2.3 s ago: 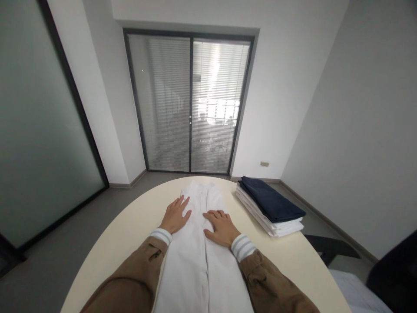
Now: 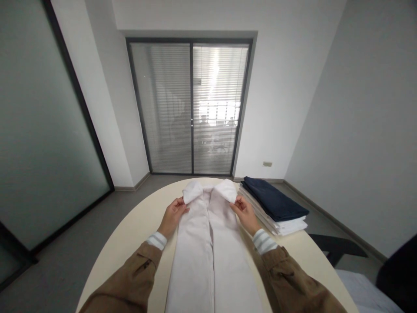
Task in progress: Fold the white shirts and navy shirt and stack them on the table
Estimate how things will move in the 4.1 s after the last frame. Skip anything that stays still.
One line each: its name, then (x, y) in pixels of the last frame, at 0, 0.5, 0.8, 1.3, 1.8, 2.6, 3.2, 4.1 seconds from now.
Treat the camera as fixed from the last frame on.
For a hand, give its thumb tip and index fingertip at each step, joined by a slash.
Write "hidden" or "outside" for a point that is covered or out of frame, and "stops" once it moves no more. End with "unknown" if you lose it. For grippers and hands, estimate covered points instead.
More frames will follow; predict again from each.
white shirt: (210, 250) (212, 267) (213, 267) (218, 272) (218, 273) (219, 271) (219, 273) (217, 269)
left hand: (188, 205)/(187, 204) (184, 219)/(195, 227) (194, 225)/(195, 218) (179, 238)/(194, 229) (188, 230)/(186, 233) (188, 240)/(183, 221) (190, 232)/(192, 237) (192, 216)/(190, 214)
right hand: (230, 203)/(233, 203) (232, 246)/(224, 235) (226, 240)/(220, 229) (230, 244)/(222, 232) (251, 235)/(244, 248) (234, 244)/(229, 222) (236, 233)/(234, 214) (236, 214)/(234, 209)

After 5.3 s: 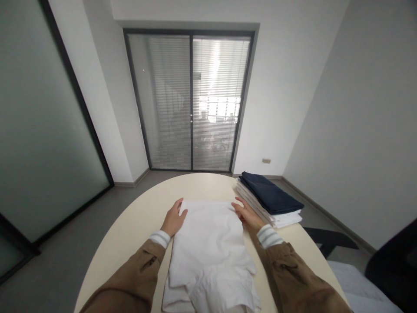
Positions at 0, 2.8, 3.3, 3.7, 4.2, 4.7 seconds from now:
white shirt: (210, 252) (215, 227) (215, 227) (215, 228) (214, 222) (215, 220)
left hand: (187, 209)/(183, 199) (195, 238)/(195, 234) (194, 253)/(197, 232) (195, 240)/(199, 231) (199, 234)/(197, 217) (197, 225)/(194, 216)
right hand: (232, 203)/(234, 198) (239, 233)/(235, 208) (241, 252)/(229, 230) (241, 251)/(230, 229) (239, 235)/(232, 212) (237, 230)/(234, 213)

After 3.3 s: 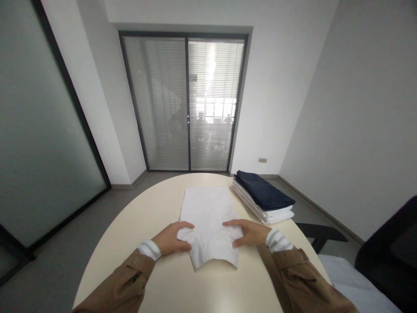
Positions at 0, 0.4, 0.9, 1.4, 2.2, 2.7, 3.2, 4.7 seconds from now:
white shirt: (210, 223) (210, 224) (209, 218) (209, 217) (207, 216) (206, 218) (208, 222) (205, 235)
left hand: (190, 248)/(193, 229) (190, 236)/(195, 228) (194, 229)/(193, 214) (192, 221)/(190, 213) (192, 236)/(196, 229) (195, 242)/(197, 241) (201, 259)/(194, 254) (219, 267)/(225, 244)
right hand: (234, 245)/(223, 226) (234, 244)/(224, 225) (232, 229)/(226, 209) (230, 225)/(228, 209) (226, 237)/(219, 224) (230, 243)/(219, 237) (220, 257)/(219, 246) (205, 209)/(207, 198)

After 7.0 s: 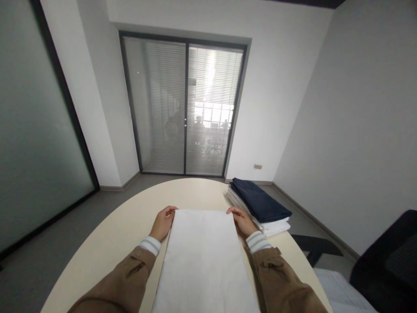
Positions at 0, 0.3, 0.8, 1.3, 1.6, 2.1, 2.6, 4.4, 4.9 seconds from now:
white shirt: (204, 259) (204, 259) (198, 255) (198, 253) (206, 248) (204, 239) stops
left hand: (178, 211)/(179, 211) (178, 209)/(180, 210) (175, 206)/(175, 203) (176, 207)/(174, 203) (184, 220)/(184, 209) (182, 224)/(181, 207) (180, 227)/(184, 207) (180, 216)/(182, 209) (173, 210)/(176, 211)

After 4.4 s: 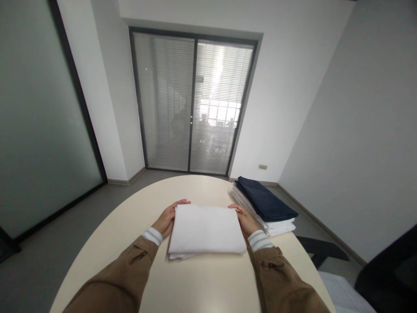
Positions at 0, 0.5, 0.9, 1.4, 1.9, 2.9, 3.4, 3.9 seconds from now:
left hand: (185, 210)/(186, 203) (178, 203)/(181, 205) (198, 227)/(199, 212) (197, 222)/(199, 210) (196, 221)/(192, 209) (197, 227)/(197, 212) (183, 215)/(182, 208) (184, 207)/(183, 201)
right hand: (230, 211)/(229, 208) (231, 209)/(227, 207) (212, 208)/(210, 200) (201, 223)/(200, 212) (210, 217)/(215, 210) (202, 224)/(201, 213) (213, 216)/(219, 210) (224, 211)/(230, 205)

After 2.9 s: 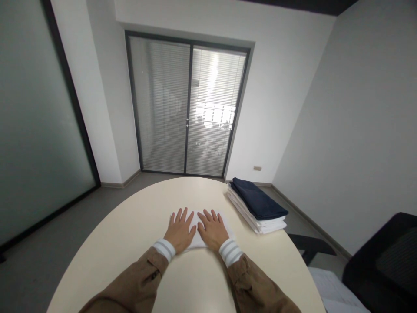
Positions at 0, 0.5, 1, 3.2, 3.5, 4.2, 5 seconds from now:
white shirt: (197, 231) (197, 231) (200, 228) hidden (256, 196) (260, 197) (260, 197)
left hand: (194, 227)/(194, 213) (181, 215)/(180, 209) (182, 207)/(180, 202) (182, 219)/(186, 218) (181, 220)/(186, 220) (190, 232)/(193, 220) (192, 232)/(193, 220)
right hand: (199, 223)/(198, 213) (210, 216)/(216, 210) (220, 211)/(226, 205) unknown

